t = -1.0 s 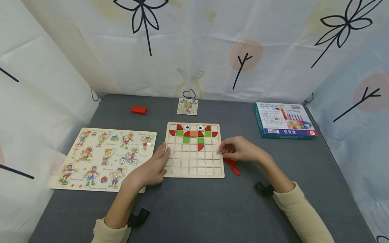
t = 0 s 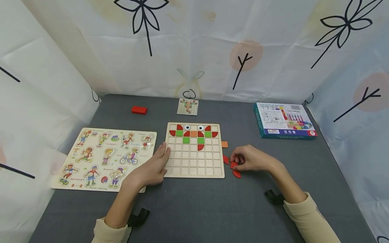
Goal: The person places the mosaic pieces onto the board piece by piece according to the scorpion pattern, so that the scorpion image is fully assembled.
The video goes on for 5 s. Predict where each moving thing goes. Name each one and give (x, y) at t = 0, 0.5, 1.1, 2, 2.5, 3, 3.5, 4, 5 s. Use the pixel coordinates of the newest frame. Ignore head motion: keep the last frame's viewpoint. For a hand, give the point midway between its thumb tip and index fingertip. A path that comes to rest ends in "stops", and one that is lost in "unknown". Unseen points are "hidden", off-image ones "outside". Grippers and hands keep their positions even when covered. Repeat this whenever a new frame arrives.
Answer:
red quarter-circle mosaic piece: (234, 165) (227, 156) (210, 152) (191, 141) (185, 141) (186, 145) stops
right hand: (233, 167) (226, 159) (208, 154) (188, 144) (184, 141) (184, 145) (184, 147) (185, 148) (229, 156)

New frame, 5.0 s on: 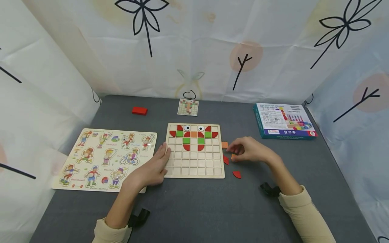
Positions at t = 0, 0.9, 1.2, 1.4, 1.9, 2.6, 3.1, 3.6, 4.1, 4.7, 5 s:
orange square mosaic piece: (234, 157) (225, 151) (211, 145) (202, 142) (194, 140) stops
orange square mosaic piece: (224, 144) hidden hidden hidden hidden hidden (225, 145) (226, 144) (209, 145) (194, 148) (193, 149)
right hand: (229, 157) (223, 152) (208, 147) (199, 143) (191, 142) (208, 142) (224, 145) (225, 146) (207, 146) (193, 149) (191, 149)

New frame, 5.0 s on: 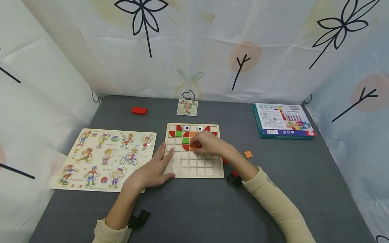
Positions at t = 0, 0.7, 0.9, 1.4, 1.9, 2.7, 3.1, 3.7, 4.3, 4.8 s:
orange square mosaic piece: (248, 155) (248, 155) (248, 155) (248, 155) (248, 154) (219, 153) (201, 155) (193, 155) stops
right hand: (191, 149) (205, 151) (213, 152) (236, 154) (247, 156) (217, 155) (199, 157) (191, 157) (199, 157) (219, 165)

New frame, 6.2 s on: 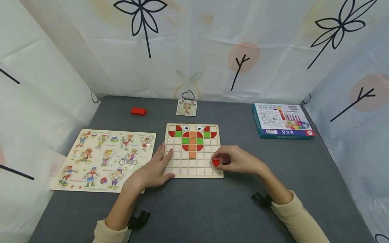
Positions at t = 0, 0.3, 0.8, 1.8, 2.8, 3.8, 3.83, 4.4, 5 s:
red quarter-circle mosaic piece: (216, 163) (205, 163) (194, 163) stops
red triangle mosaic piece: hidden hidden hidden hidden (224, 158) (224, 156) (224, 156) (223, 155) (205, 160)
right hand: (214, 166) (203, 166) (193, 165) (203, 161) (222, 159) (221, 156) (221, 156) (221, 157) (203, 163)

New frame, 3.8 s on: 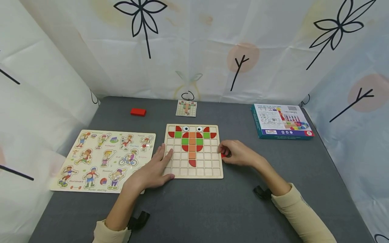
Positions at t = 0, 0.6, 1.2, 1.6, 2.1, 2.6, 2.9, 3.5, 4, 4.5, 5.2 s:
red triangle mosaic piece: (224, 156) (223, 155) (205, 161) (200, 163) stops
red triangle mosaic piece: hidden hidden hidden hidden hidden hidden (226, 160) (228, 160) (228, 162) (228, 162) (206, 171)
right hand: (220, 157) (221, 157) (203, 163) (199, 165) (199, 166) (204, 164) (215, 162) (227, 162) (227, 163) (227, 164) (205, 173)

